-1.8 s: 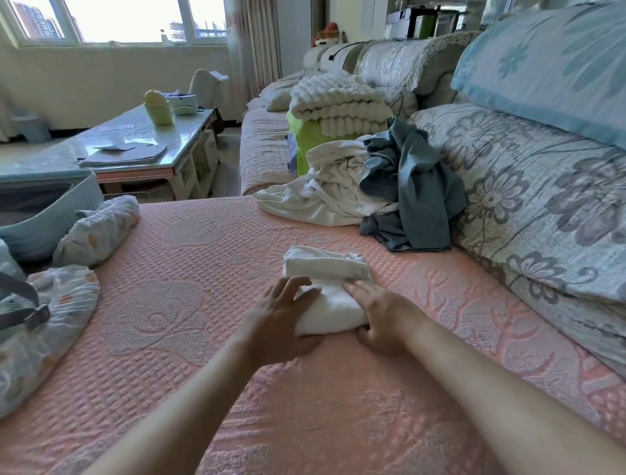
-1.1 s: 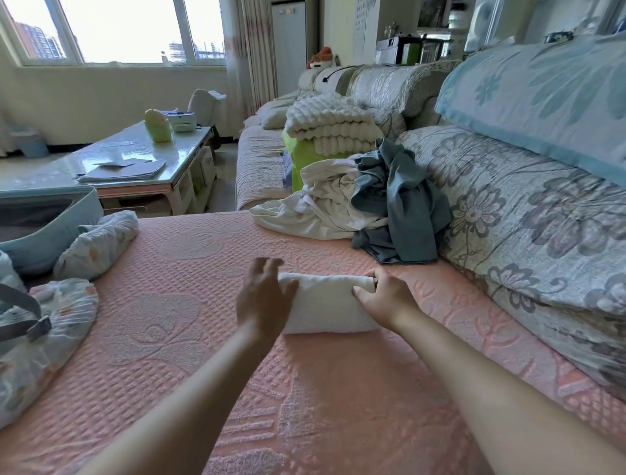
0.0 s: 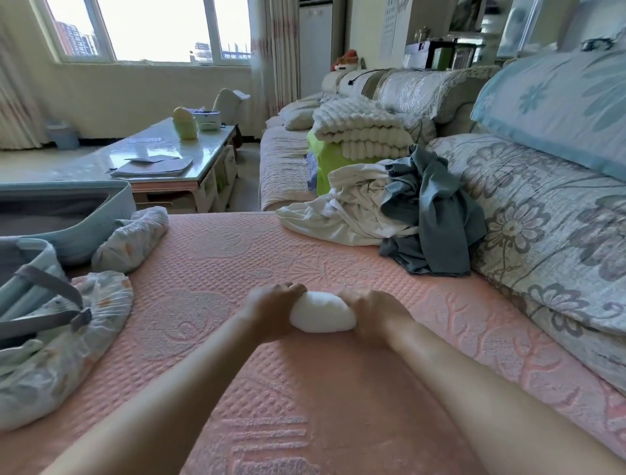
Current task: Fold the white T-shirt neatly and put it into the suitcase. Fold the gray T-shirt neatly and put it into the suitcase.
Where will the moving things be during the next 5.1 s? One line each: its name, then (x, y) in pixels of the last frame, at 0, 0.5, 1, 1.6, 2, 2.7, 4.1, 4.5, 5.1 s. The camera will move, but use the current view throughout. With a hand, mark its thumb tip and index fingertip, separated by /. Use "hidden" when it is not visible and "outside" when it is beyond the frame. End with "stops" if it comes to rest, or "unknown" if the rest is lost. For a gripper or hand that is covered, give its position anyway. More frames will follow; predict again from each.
folded white T-shirt: (323, 312) (141, 352) (104, 375) (96, 377) (81, 354) (23, 343) outside outside outside
left hand: (300, 318)/(304, 292) (117, 369)/(138, 329) (95, 364)/(81, 362) (111, 354)/(121, 342) (73, 366)/(87, 322) (29, 351)/(59, 315) outside outside (106, 229)/(117, 220)
right hand: (352, 314)/(339, 301) (206, 356)/(184, 329) (144, 340)/(145, 323) (143, 369)/(151, 317) (152, 350)/(148, 322) (108, 341)/(93, 309) outside outside (131, 239)/(136, 239)

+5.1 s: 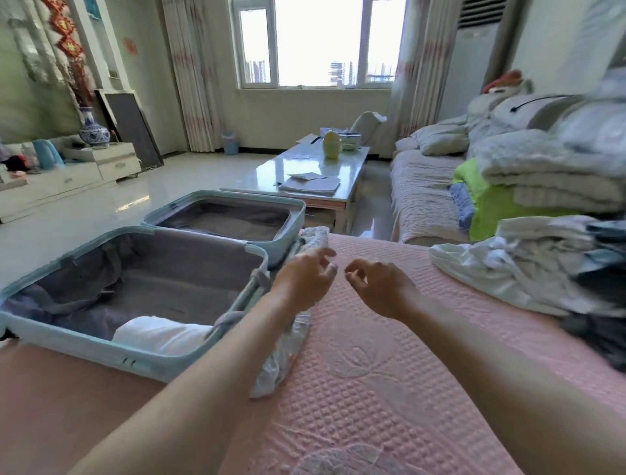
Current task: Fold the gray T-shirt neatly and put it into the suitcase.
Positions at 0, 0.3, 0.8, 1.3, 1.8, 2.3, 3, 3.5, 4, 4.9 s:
gray-green polo T-shirt: (606, 264) (606, 264) outside outside (575, 372) (506, 404) (578, 468) (538, 451) (483, 435) (469, 389)
left hand: (334, 263)/(336, 254) (484, 276)/(483, 268) (568, 263)/(572, 246) (595, 297)/(593, 297) (474, 368)/(476, 376) (458, 378)/(469, 356) (553, 407)/(544, 417) (465, 359)/(481, 366) (393, 368)/(388, 371) (405, 291)/(404, 279)
right hand: (347, 273)/(344, 272) (512, 288)/(506, 286) outside outside (551, 404)/(516, 380) (551, 430)/(513, 372) outside (571, 382)/(557, 378) (505, 370)/(487, 352) (492, 299)/(492, 296)

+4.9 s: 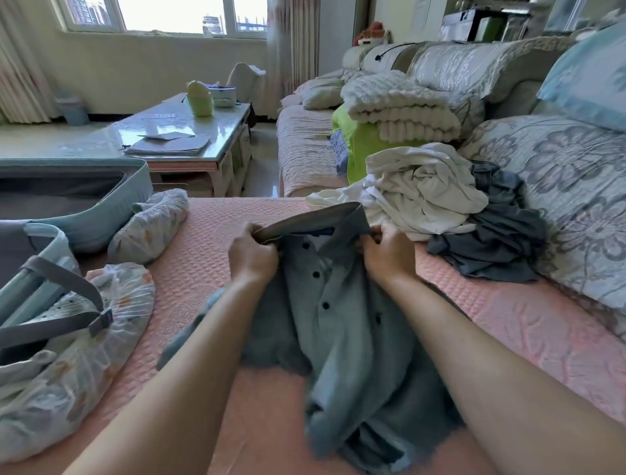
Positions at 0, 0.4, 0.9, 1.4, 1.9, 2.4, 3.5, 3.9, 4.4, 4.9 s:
gray-green polo T-shirt: (347, 338) (338, 330) (343, 322) (372, 328) (353, 306) (342, 305) (324, 355) (326, 360) (309, 465) (312, 428)
left hand: (269, 244)/(268, 230) (274, 275)/(296, 250) (305, 352)/(306, 345) (345, 364)/(364, 314) (319, 340)/(343, 318) (272, 294)/(291, 275) (232, 334)/(250, 317) (300, 463)/(322, 443) (242, 460)/(234, 454) outside/(432, 467)
right hand: (362, 234)/(363, 231) (348, 275)/(339, 254) outside/(319, 378) (468, 309)/(445, 301) (380, 363)/(361, 326) (412, 298)/(403, 278) (378, 363)/(366, 344) (415, 427)/(361, 360) (373, 436)/(351, 409) (485, 421)/(438, 358)

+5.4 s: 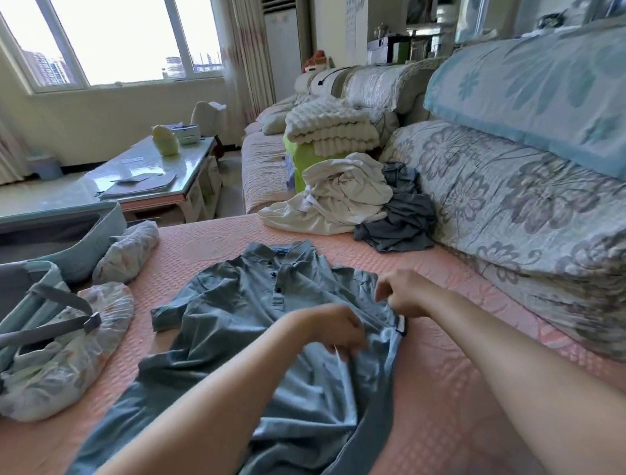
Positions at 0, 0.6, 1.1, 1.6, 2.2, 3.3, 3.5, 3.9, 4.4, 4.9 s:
gray-green polo T-shirt: (274, 343) (309, 330) (316, 323) (315, 310) (283, 323) (261, 314) (254, 304) (254, 310) (240, 337) (225, 352)
left hand: (355, 338)/(359, 348) (325, 267)/(326, 255) (319, 259)/(310, 235) (320, 241)/(310, 213) (220, 274)/(208, 257) (184, 258)/(185, 255) (178, 245)/(182, 242) (162, 266)/(176, 246) (163, 338)/(160, 337) (99, 379)/(117, 348)
right hand: (394, 298)/(376, 303) (416, 263)/(411, 257) (369, 257)/(372, 250) (352, 243)/(361, 233) (266, 257)/(257, 248) (248, 241)/(240, 233) (247, 220)/(238, 220) (224, 256)/(223, 244) (198, 324)/(193, 314) (213, 369)/(210, 339)

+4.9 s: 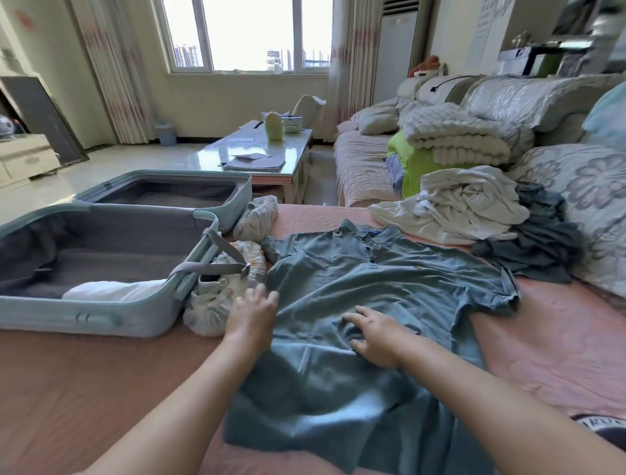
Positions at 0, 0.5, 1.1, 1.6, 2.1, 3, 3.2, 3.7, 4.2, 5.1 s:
gray-green polo T-shirt: (362, 328) (373, 342) (378, 345) (382, 356) (383, 344) (386, 350) (385, 352) (390, 346) (381, 316) (407, 275)
left hand: (260, 319)/(273, 297) outside/(359, 405) (395, 449)/(387, 420) outside (468, 317)/(476, 315) (475, 369)/(475, 347) (482, 403)/(482, 386) (524, 469)/(485, 367) (424, 374)/(415, 357) (363, 221)/(367, 213)
right hand: (350, 339)/(343, 312) (449, 407)/(405, 393) (498, 418)/(468, 411) (572, 451)/(550, 456) (535, 313)/(504, 304) (528, 361)/(498, 339) (571, 424)/(517, 395) (527, 348)/(524, 350) (472, 349)/(459, 327) (457, 230)/(452, 227)

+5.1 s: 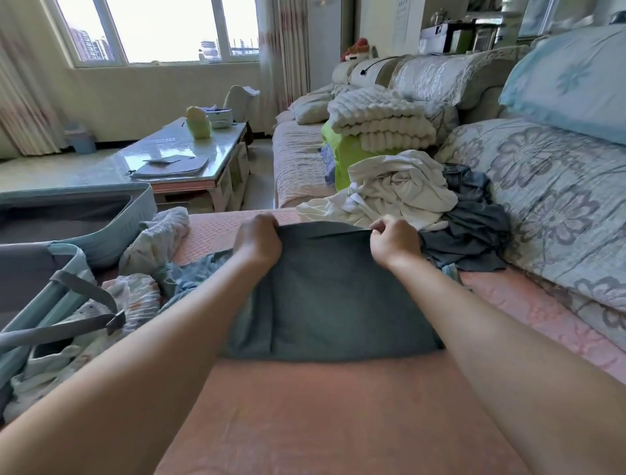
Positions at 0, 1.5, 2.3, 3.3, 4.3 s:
gray-green polo T-shirt: (328, 294) (306, 326) (313, 362) (311, 360) (302, 344)
left hand: (266, 235)/(273, 224) (209, 391)/(231, 387) (172, 344)/(184, 336) (280, 405)/(256, 379) (250, 307)/(242, 285)
right hand: (378, 232)/(374, 228) (375, 375)/(321, 354) (280, 333)/(251, 310) (294, 287)/(285, 284) (311, 287)/(309, 266)

